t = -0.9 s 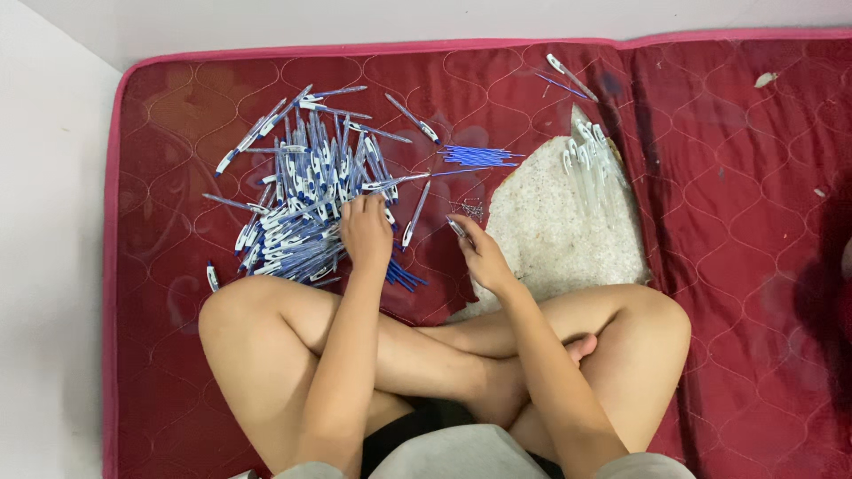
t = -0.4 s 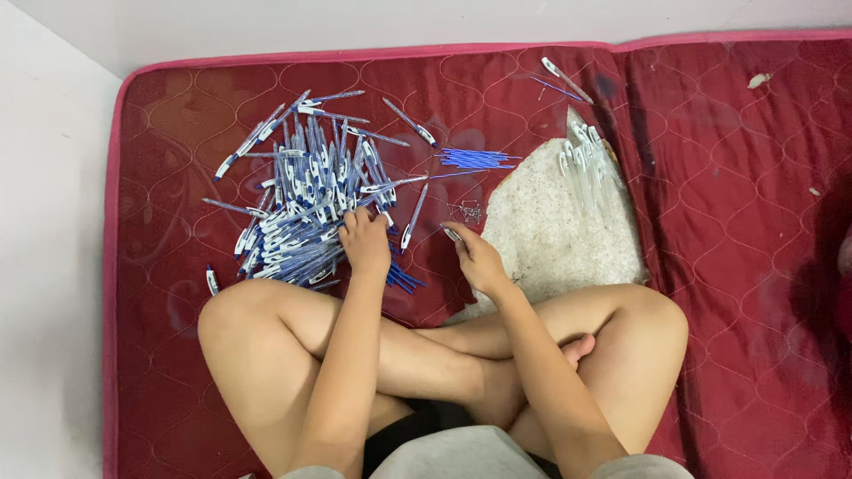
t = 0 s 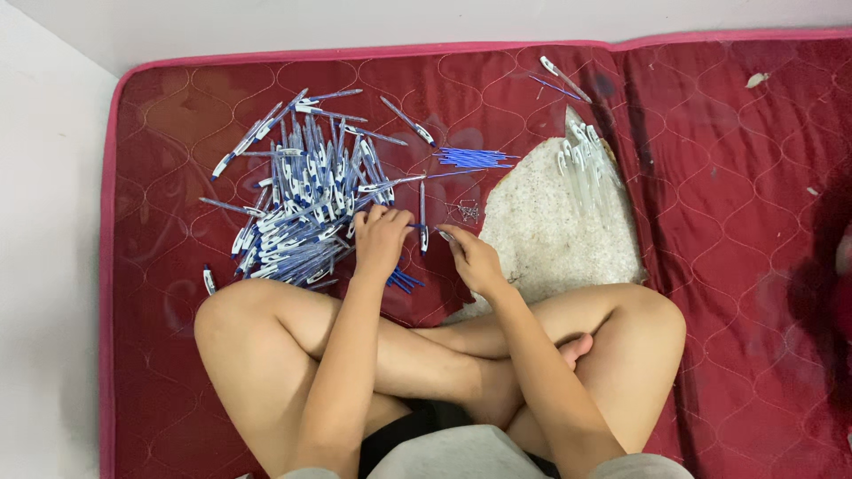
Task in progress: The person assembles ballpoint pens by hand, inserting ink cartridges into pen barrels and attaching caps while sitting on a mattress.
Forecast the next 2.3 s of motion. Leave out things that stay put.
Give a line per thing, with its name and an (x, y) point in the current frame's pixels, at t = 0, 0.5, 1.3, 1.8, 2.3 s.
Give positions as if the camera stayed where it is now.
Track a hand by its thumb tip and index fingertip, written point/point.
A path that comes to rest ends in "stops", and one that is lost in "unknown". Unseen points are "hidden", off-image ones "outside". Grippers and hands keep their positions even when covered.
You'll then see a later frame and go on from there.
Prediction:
blue pen cap: hidden (424, 230) (429, 245) (435, 247) (426, 231)
left hand: (416, 226)/(411, 223) (422, 231)/(421, 227) (434, 249)/(433, 244) (438, 252)/(439, 251) (432, 237)/(429, 232)
right hand: (452, 242)/(437, 226) (450, 242)/(436, 228) (451, 252)/(446, 228) (453, 254)/(452, 241) (463, 237)/(471, 200)

